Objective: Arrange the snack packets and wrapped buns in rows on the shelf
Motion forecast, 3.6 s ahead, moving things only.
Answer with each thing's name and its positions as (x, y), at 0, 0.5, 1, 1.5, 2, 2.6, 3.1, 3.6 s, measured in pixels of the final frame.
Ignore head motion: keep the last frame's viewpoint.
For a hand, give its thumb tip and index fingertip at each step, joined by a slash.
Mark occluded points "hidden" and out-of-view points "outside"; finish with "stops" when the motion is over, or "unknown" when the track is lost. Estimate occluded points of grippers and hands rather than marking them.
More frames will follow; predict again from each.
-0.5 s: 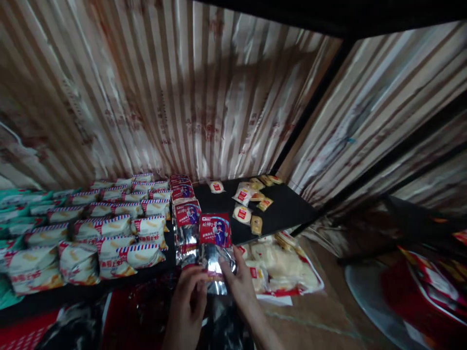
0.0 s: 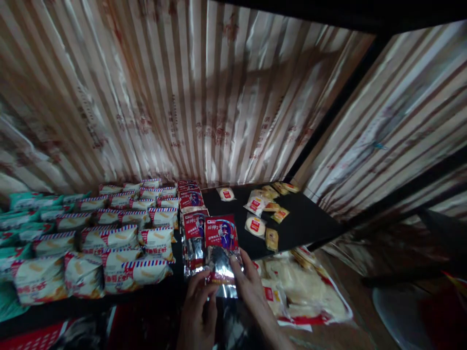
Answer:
red and silver foil snack packet: (223, 252) (211, 221) (198, 198) (191, 192) (189, 190) stops
left hand: (211, 296)/(220, 288) (204, 258)/(210, 245) (198, 237)/(203, 225) (197, 233)/(200, 220) (194, 235)/(199, 224) (193, 237)/(198, 227) (192, 243)/(200, 234) (186, 247)/(196, 240)
right hand: (233, 254)/(230, 246) (219, 219)/(220, 213) (203, 196)/(204, 189) (194, 192)/(196, 186) (193, 191)/(195, 187) (193, 187)/(195, 181) (184, 191)/(187, 187) (184, 189)/(186, 186)

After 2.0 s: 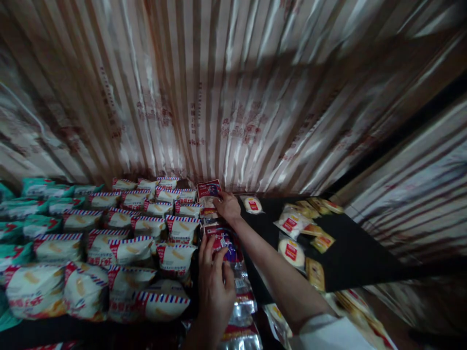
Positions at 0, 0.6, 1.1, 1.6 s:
left hand: (220, 263)/(227, 249) (219, 265)/(226, 253) (218, 275)/(229, 264) (211, 282)/(226, 274)
right hand: (216, 199)/(217, 194) (216, 195)/(218, 187) (205, 199)/(208, 193) (206, 196)/(207, 192)

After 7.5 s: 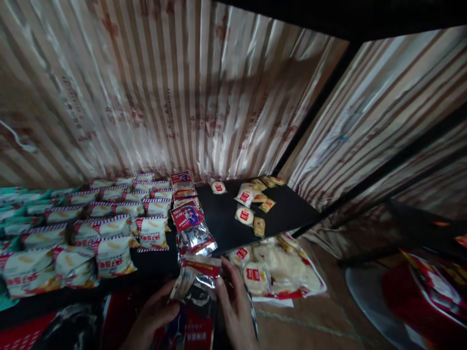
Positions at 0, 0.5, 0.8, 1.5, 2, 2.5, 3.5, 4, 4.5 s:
red and silver foil snack packet: (194, 301) (192, 319) (178, 322) (193, 279) (175, 286) (183, 256) (185, 239) (183, 241) (182, 246)
left hand: (176, 300)/(182, 282) (179, 310)/(190, 286) (168, 284)/(182, 271) (201, 311)/(201, 290) (177, 278)/(177, 272) (187, 253)/(187, 252) (188, 238)/(186, 240) (190, 243)/(188, 245) (187, 247)/(186, 249)
right hand: (219, 279)/(220, 260) (220, 275)/(211, 265) (215, 278)/(213, 268) (221, 297)/(226, 280) (216, 259)/(216, 247) (208, 237)/(211, 229) (208, 229)/(205, 227) stops

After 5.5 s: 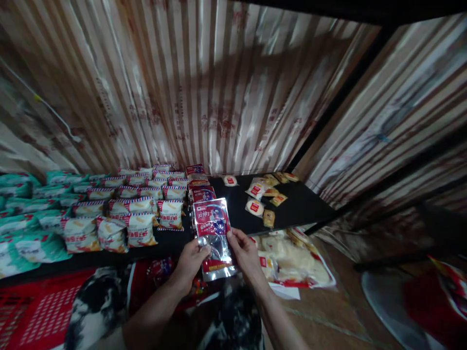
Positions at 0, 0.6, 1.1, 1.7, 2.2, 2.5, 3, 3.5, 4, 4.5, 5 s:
red and silver foil snack packet: (215, 238) (217, 199) (204, 180) (201, 180) (201, 181) (201, 180) (196, 177) stops
left hand: (216, 246)/(215, 243) (210, 218)/(204, 203) (211, 210)/(211, 194) (204, 198)/(206, 192) (204, 202)/(206, 192) (205, 204)/(207, 195) (207, 204)/(206, 196) (209, 206)/(207, 200) (206, 208)/(207, 202) stops
right hand: (228, 233)/(224, 231) (221, 200)/(228, 193) (208, 178)/(210, 177) (206, 181)/(207, 179) (207, 183)/(208, 182) (202, 179)/(204, 176) (192, 180)/(190, 179) (192, 182)/(191, 176) (190, 182)/(191, 175) (191, 178)/(191, 175) (190, 175)/(190, 172)

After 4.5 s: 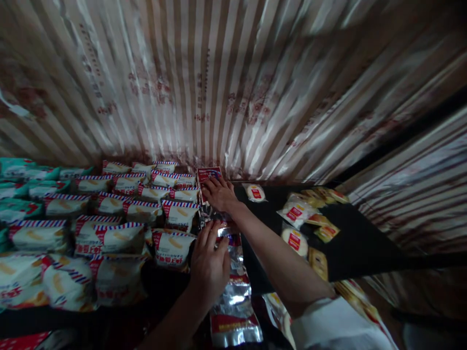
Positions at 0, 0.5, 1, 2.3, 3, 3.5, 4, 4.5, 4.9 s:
red and silver foil snack packet: (212, 186) (212, 184) (215, 195) stops
left hand: (224, 249)/(229, 239) (224, 251)/(231, 238) (218, 338)/(238, 318) (171, 330)/(179, 327) unknown
right hand: (204, 188)/(203, 182) (204, 186)/(203, 179) (261, 272)/(252, 251) (179, 334)/(171, 317) (182, 317)/(172, 318) (176, 349)/outside outside outside outside

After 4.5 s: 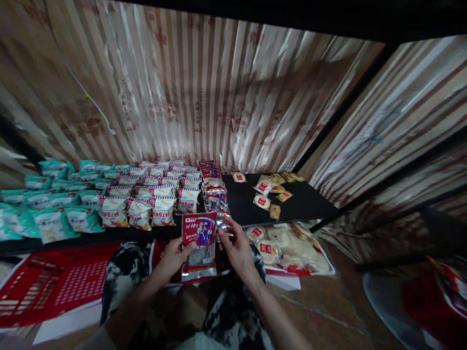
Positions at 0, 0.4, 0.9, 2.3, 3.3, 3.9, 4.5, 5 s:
red and silver foil snack packet: (198, 246) (212, 230) (234, 214) (220, 198) (219, 196) (217, 195) (214, 184) (214, 183)
left hand: (197, 242)/(197, 240) (210, 222)/(208, 223) (229, 221)/(230, 220) (213, 214)/(214, 206) (214, 213)/(215, 207) (213, 214)/(215, 206) (211, 216)/(213, 204) (212, 218)/(212, 207)
right hand: (221, 229)/(222, 217) (218, 237)/(216, 228) (241, 221)/(239, 219) (227, 201)/(228, 195) (227, 200)/(226, 197) (223, 197)/(221, 194) (206, 186)/(206, 181) (205, 188)/(207, 181)

